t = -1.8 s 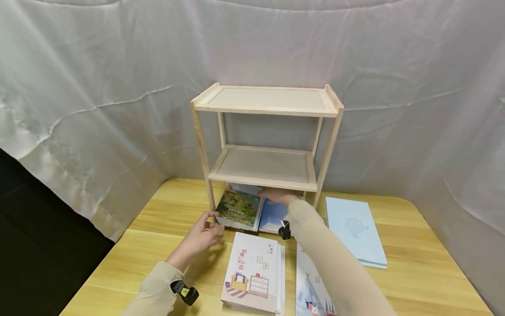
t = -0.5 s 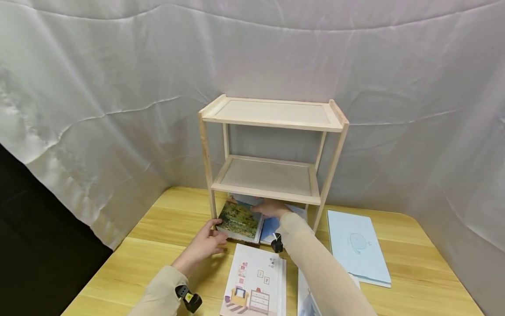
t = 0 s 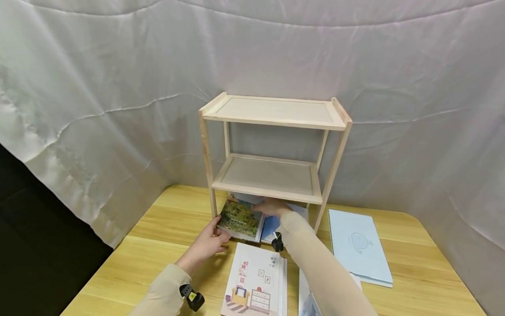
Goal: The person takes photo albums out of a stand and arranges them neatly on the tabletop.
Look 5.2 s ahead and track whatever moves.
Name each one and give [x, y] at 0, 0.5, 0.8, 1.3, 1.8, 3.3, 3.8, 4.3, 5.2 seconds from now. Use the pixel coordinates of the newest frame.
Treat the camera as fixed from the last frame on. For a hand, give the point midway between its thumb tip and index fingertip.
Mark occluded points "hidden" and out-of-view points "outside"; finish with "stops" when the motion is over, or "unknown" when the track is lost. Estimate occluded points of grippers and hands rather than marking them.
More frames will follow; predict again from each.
left hand: [226, 225] [228, 223] [228, 224] [227, 224] [228, 224] [223, 214] [225, 216] stops
right hand: [254, 202] [253, 204] [255, 201] [256, 199] [255, 197] [256, 196] [256, 197] [256, 196] [259, 193]

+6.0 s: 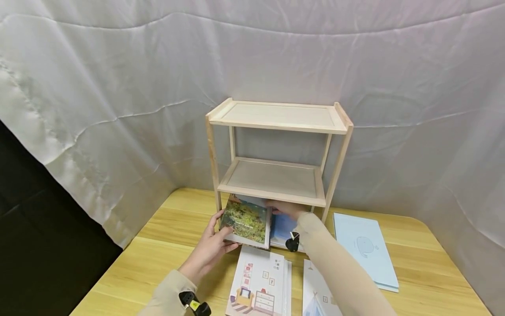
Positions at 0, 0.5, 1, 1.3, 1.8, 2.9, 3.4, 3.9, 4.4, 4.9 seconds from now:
photo album with green landscape painting cover: [246, 220] [245, 224] [243, 227] [242, 230] [236, 236] [227, 252] [221, 255] [211, 257] [204, 258] [201, 258]
left hand: [230, 219] [225, 222] [221, 226] [218, 231] [213, 237] [201, 253] [194, 257] [185, 260] [179, 260] [173, 261]
right hand: [267, 200] [265, 203] [265, 208] [265, 211] [263, 214] [256, 227] [249, 230] [241, 232] [235, 230] [229, 232]

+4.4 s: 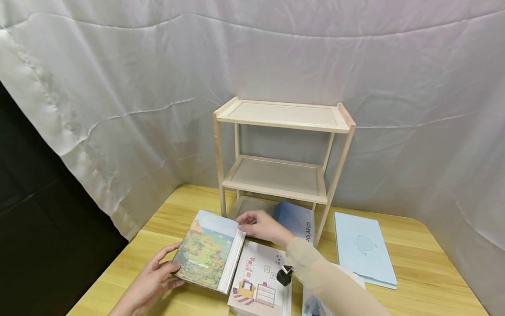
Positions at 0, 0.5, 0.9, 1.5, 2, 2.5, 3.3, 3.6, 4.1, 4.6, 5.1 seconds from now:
photo album with green landscape painting cover: [208, 251] [205, 252] [202, 253] [201, 256] [200, 257] [202, 259] stops
left hand: [184, 253] [178, 253] [175, 255] [176, 259] [178, 260] [178, 263] stops
right hand: [238, 225] [233, 227] [229, 231] [228, 235] [228, 236] [228, 238] [227, 241] stops

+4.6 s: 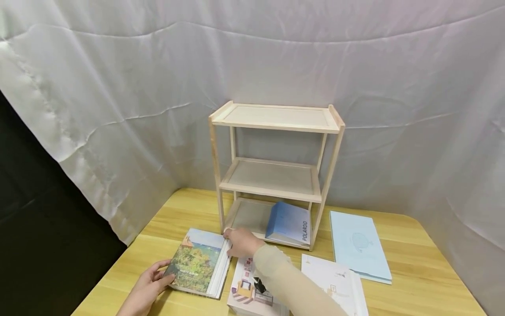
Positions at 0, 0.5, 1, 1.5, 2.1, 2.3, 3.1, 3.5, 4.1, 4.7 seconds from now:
left hand: [176, 267] [176, 268] [175, 268] [176, 268] [175, 267] [175, 267] [175, 260] [175, 251] [198, 248] [226, 241]
right hand: [226, 244] [227, 243] [227, 243] [228, 243] [227, 243] [227, 243] [228, 243] [237, 233] [260, 220] [279, 208]

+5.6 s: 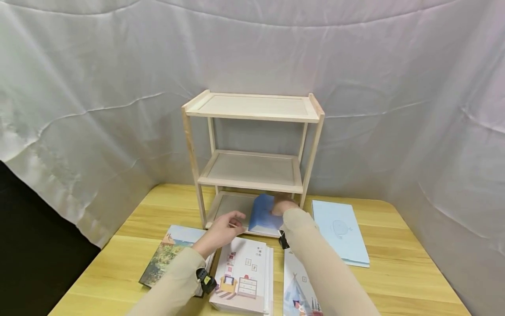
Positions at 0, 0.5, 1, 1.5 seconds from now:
right hand: [274, 207] [269, 207] [266, 207] [262, 208]

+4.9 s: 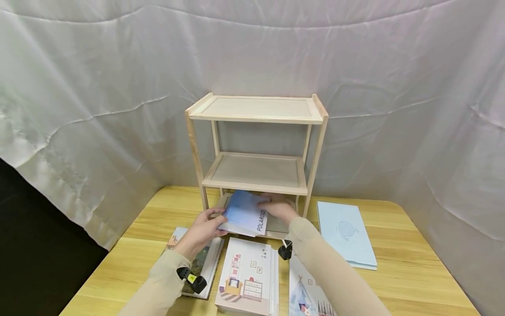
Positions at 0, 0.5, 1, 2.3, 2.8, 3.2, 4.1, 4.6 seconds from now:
blue gradient Polaroid photo album: [246, 212] [239, 216] [237, 220] [222, 236] [218, 244] [209, 245] [188, 240] [180, 231]
left hand: [228, 215] [220, 220] [216, 224] [201, 241] [198, 246] [189, 246] [168, 244] [156, 235]
right hand: [261, 200] [256, 205] [253, 208] [243, 220] [239, 226] [231, 226] [221, 228] [227, 230]

